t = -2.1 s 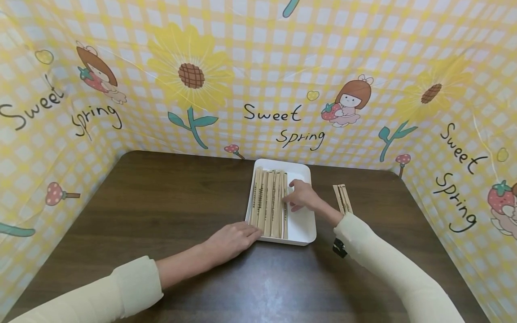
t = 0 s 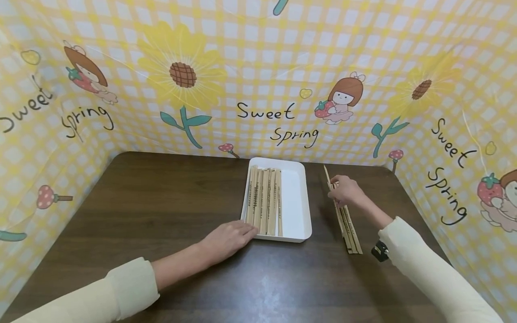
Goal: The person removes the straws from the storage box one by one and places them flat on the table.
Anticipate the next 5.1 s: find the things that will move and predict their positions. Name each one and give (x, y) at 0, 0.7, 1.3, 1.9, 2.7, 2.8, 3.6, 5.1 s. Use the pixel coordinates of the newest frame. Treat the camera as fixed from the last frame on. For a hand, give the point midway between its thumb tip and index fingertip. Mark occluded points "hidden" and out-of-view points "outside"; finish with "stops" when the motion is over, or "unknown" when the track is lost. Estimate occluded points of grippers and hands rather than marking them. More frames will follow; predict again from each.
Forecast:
paper-wrapped straw: (335, 202) (350, 209) (351, 215) stops
right hand: (321, 187) (337, 196) (337, 203) (337, 202) (312, 177) (309, 176) (277, 184) (277, 191)

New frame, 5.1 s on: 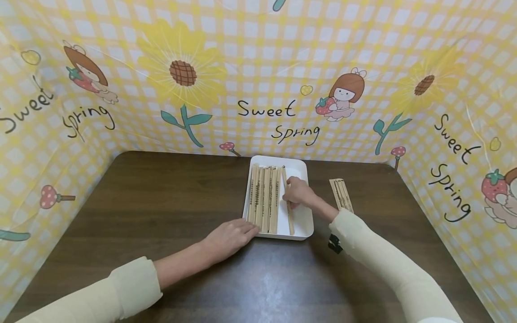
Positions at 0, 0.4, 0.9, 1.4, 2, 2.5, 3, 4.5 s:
paper-wrapped straw: (288, 200) (297, 193) (322, 190) (345, 199) (358, 207) (358, 211) stops
right hand: (278, 189) (287, 181) (310, 178) (331, 188) (343, 195) (343, 199) (343, 199) (300, 170)

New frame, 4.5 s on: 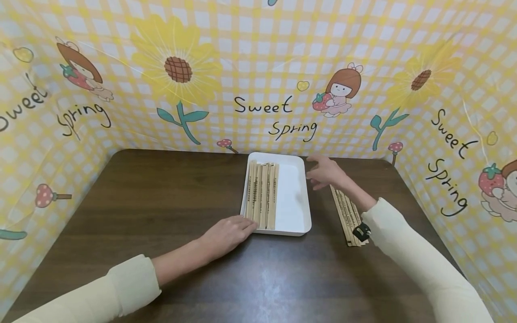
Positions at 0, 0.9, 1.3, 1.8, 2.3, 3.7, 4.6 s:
paper-wrapped straw: (275, 196) (275, 196) (275, 196) (277, 197) (284, 198) (329, 189) (354, 200)
right hand: (298, 167) (274, 180) (270, 181) (271, 185) (274, 189) (314, 171) (335, 183)

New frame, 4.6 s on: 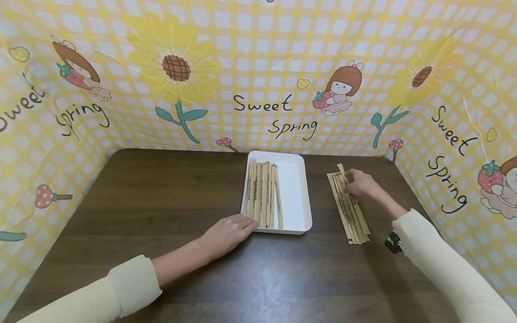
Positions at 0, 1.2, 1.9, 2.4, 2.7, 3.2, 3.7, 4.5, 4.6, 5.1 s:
right hand: (335, 181) (343, 189) (342, 189) (334, 176) (320, 170) (296, 167) (278, 174) (271, 183) (271, 184) (269, 188)

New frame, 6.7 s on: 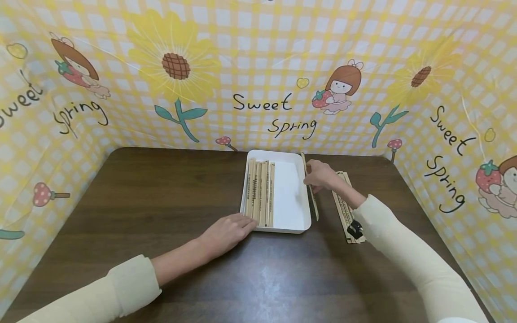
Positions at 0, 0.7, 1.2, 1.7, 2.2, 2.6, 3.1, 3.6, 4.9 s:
paper-wrapped straw: (310, 187) (341, 195) (354, 199) (360, 205) (359, 206) (360, 206) (359, 206) (359, 206) hidden
right hand: (298, 171) (325, 181) (338, 185) (345, 189) (344, 191) (343, 191) (337, 183) (314, 171) (271, 178)

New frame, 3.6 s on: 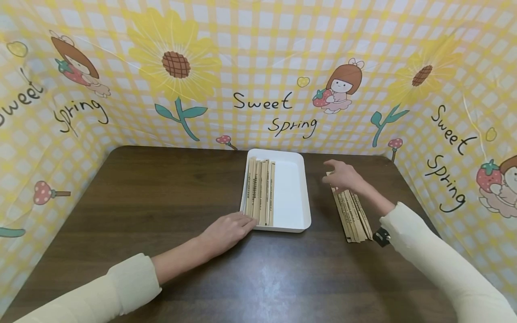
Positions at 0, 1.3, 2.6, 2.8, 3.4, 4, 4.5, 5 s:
paper-wrapped straw: (271, 194) (271, 194) (281, 194) (283, 194) (291, 186) (317, 186) (338, 192) (348, 201)
right hand: (314, 171) (271, 178) (273, 189) (273, 189) (280, 173) (305, 171) (322, 179) (333, 186)

